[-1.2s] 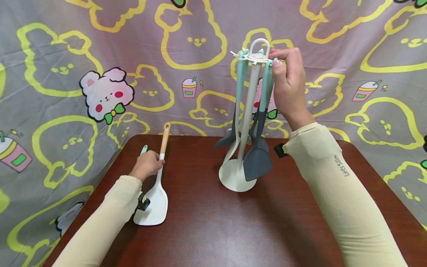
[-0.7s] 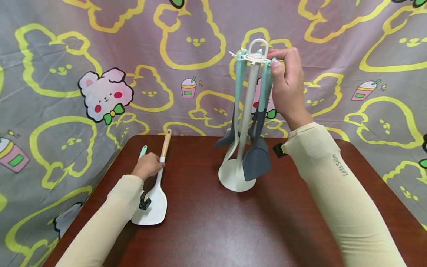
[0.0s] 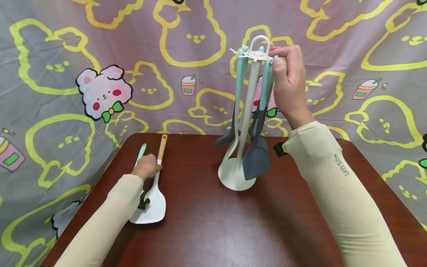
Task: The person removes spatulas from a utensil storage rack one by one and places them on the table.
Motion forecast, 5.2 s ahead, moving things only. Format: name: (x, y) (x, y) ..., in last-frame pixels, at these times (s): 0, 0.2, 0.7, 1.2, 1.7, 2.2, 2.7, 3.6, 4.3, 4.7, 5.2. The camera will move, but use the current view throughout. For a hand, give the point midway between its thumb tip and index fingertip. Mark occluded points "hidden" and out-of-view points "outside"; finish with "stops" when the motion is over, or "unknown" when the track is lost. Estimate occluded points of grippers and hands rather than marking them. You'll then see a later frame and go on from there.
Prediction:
left hand: (157, 170) (156, 171) (157, 173) (156, 174) (160, 161) (171, 138) (182, 131) (217, 112) (230, 104) (235, 97) (241, 100)

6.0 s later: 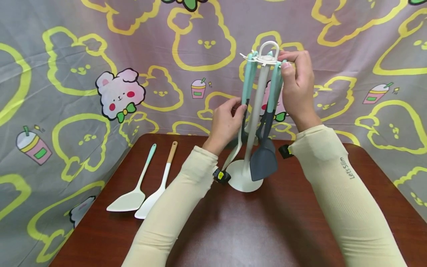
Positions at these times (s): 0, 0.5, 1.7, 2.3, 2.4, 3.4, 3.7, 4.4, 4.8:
white spatula with mint handle: (242, 116) (242, 116) (240, 115) (241, 114) (241, 114) (239, 112) (237, 112) (231, 110) (230, 110)
left hand: (245, 104) (245, 105) (245, 104) (246, 102) (246, 102) (243, 100) (242, 99) (236, 98) (234, 97)

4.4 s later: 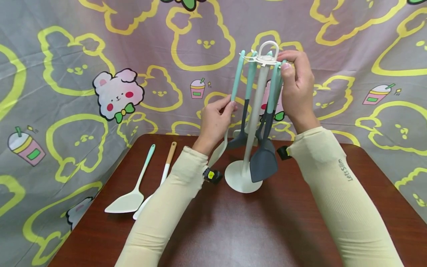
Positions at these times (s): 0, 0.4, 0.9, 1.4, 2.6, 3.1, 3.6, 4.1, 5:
white spatula with mint handle: (230, 111) (229, 111) (221, 112) (204, 117) (191, 132) (193, 145) (193, 156) (194, 166) (192, 174)
left hand: (235, 99) (233, 98) (225, 99) (209, 103) (192, 118) (194, 131) (195, 143) (196, 152) (194, 160)

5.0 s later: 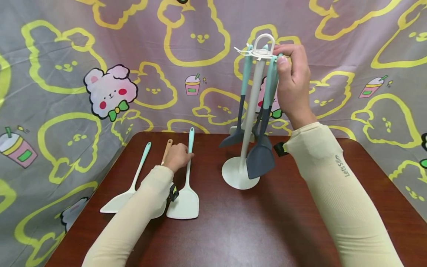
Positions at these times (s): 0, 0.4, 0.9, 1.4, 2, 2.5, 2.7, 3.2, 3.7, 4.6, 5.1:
white spatula with mint handle: (188, 173) (189, 173) (188, 175) (187, 177) (186, 177) (186, 177) (188, 203) stops
left hand: (190, 158) (190, 160) (189, 163) (189, 165) (187, 165) (187, 166) (187, 164) (189, 149) (202, 131) (224, 116) (232, 109)

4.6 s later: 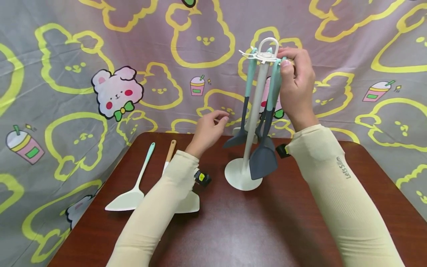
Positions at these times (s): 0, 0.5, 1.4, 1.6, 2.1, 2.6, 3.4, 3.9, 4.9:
dark gray spatula with mint handle: (246, 102) (246, 102) (247, 102) (247, 102) (246, 102) (245, 101) (243, 101) (240, 100) (223, 105)
left hand: (229, 118) (236, 111) (250, 98) (251, 98) (249, 98) (248, 98) (247, 95) (244, 93) (226, 97)

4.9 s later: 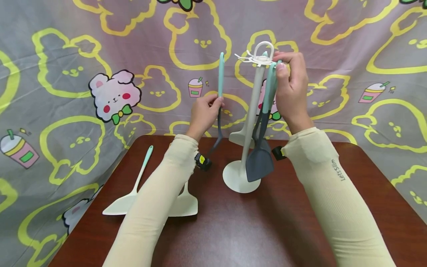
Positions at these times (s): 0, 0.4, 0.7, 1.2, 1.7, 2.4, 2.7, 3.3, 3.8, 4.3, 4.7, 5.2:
dark gray spatula with mint handle: (220, 108) (211, 114) (209, 117) (211, 126) (216, 147) (219, 169) (219, 174) (219, 177) stops
left hand: (223, 99) (213, 105) (211, 107) (213, 115) (218, 134) (221, 153) (220, 159) (219, 164) (219, 167) (218, 168) (215, 153) (218, 108)
right hand: (277, 62) (277, 62) (277, 63) (279, 62) (278, 63) (278, 63) (279, 63) (279, 62) (279, 62) (279, 63) (279, 61) (296, 60)

